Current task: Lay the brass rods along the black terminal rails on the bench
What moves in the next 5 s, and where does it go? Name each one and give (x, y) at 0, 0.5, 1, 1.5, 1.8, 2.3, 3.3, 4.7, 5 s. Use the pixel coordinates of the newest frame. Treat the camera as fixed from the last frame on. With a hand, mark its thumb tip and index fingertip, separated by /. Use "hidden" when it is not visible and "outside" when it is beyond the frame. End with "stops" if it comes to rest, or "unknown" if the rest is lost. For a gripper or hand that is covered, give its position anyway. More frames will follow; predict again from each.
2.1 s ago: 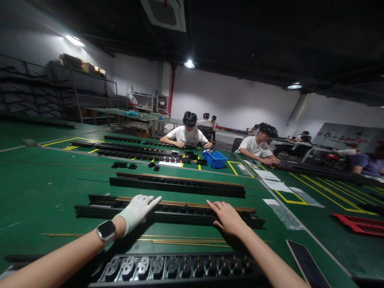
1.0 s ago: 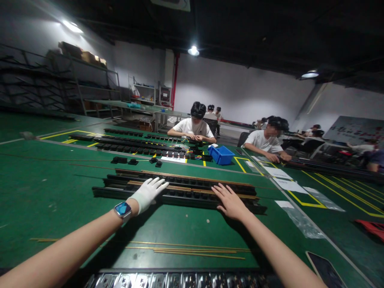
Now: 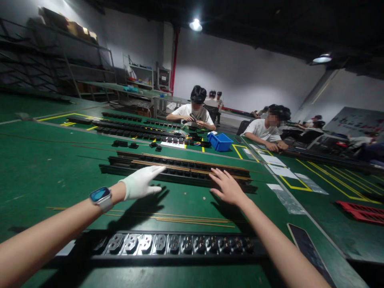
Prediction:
black terminal rail with sockets: (162, 246) (159, 245) (177, 195) (180, 191) (179, 193) (176, 196) stops
short brass rod: (193, 218) (193, 218) (193, 218) (193, 218) (193, 218) (193, 220) (175, 185) stops
left hand: (159, 188)/(166, 167) (131, 271)/(151, 226) (161, 204)/(172, 182) (168, 202)/(176, 182) (168, 203)/(176, 181) (182, 229)/(184, 227) (170, 188)/(174, 179) (169, 186)/(172, 183) (168, 187)/(172, 183)
right hand: (213, 191)/(208, 175) (210, 267)/(202, 229) (217, 207)/(211, 189) (215, 204)/(211, 189) (216, 205)/(211, 189) (207, 226)/(207, 228) (186, 189)/(179, 187) (176, 194)/(180, 181) (186, 192)/(190, 178)

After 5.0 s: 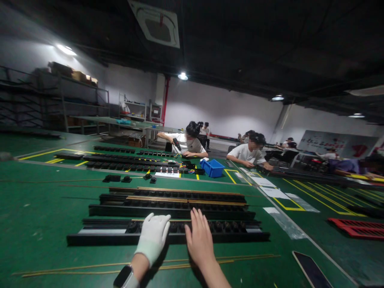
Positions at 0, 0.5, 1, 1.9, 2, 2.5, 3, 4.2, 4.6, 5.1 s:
left hand: (168, 223)/(172, 217) (167, 223)/(171, 217) (168, 223)/(172, 214) (173, 228)/(176, 216) (167, 222)/(169, 209) (143, 224)/(152, 213) (147, 218)/(150, 211) (152, 223)/(159, 217) (154, 222)/(158, 220) (153, 224)/(157, 222)
right hand: (187, 226)/(190, 209) (192, 231)/(192, 214) (188, 233)/(185, 218) (188, 233)/(186, 219) (187, 233)/(185, 219) (187, 232)/(185, 218) (188, 233)/(185, 218) (188, 233)/(186, 218) (186, 232)/(185, 216) (162, 230)/(163, 214)

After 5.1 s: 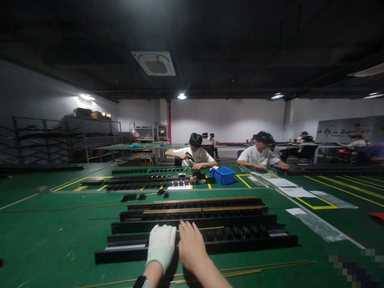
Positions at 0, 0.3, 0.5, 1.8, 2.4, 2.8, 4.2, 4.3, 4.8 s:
left hand: (171, 235)/(174, 233) (171, 235)/(175, 232) (170, 234)/(175, 232) (172, 232)/(174, 235) (171, 232)/(174, 236) (172, 231)/(174, 237) (171, 230)/(172, 225) (171, 229)/(171, 222) (171, 229)/(170, 221)
right hand: (179, 239)/(178, 224) (182, 236)/(181, 224) (185, 233)/(182, 225) (202, 220)/(204, 231) (205, 218)/(208, 231) (204, 220)/(207, 231) (200, 223)/(204, 234) stops

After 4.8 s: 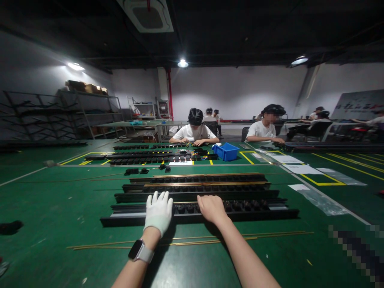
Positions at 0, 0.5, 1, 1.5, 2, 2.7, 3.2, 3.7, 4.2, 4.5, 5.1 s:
left hand: (170, 201)/(169, 194) (172, 201)/(171, 194) (176, 204)/(177, 208) (176, 205)/(177, 208) (176, 203)/(176, 208) (177, 203)/(177, 208) (177, 203)/(177, 208) (177, 203)/(177, 208) (177, 201)/(178, 201) (185, 204)/(187, 195) (174, 202)/(172, 192)
right hand: (199, 197)/(202, 206) (199, 197)/(203, 206) (199, 197)/(203, 206) (180, 210)/(178, 197) (185, 207)/(183, 196) (191, 202)/(194, 198) (195, 201)/(199, 200) (197, 203)/(202, 197) (193, 205)/(198, 204) stops

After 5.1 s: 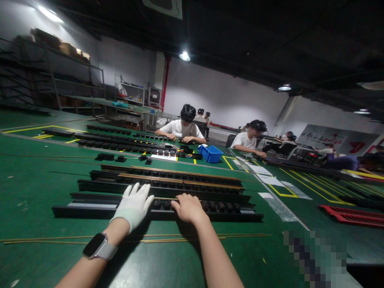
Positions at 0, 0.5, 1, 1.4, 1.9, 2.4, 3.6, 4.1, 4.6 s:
left hand: (151, 197)/(150, 186) (143, 194)/(140, 186) (145, 194)/(138, 185) (153, 196)/(152, 191) (152, 197)/(151, 193) (148, 200)/(152, 195) (152, 196)/(152, 192) stops
right hand: (172, 202)/(176, 201) (172, 202)/(176, 201) (172, 202)/(176, 201) (172, 202)/(176, 197) (153, 211)/(155, 194) (153, 212)/(153, 194) (176, 214)/(174, 194) (184, 208)/(184, 195) (172, 214)/(169, 213)

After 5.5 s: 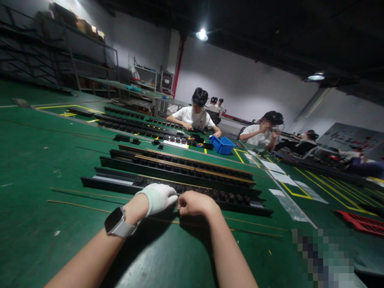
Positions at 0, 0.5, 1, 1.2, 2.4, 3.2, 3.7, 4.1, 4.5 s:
long brass rod: (171, 210) (165, 177) (166, 180) (165, 180) (169, 181) (170, 181) (168, 180) (165, 180) (161, 179)
left hand: (177, 197)/(175, 198) (171, 178)/(167, 180) (173, 181)/(175, 181) (173, 182)/(174, 182) (178, 189)/(181, 178) (156, 174)/(154, 165) (159, 176)/(159, 169) stops
right hand: (182, 215)/(179, 213) (199, 181)/(194, 182) (204, 189)/(203, 189) (204, 189)/(203, 189) (185, 186)/(183, 175) (180, 192)/(183, 177) (179, 191)/(180, 176) (165, 200)/(166, 180) (167, 200)/(168, 180)

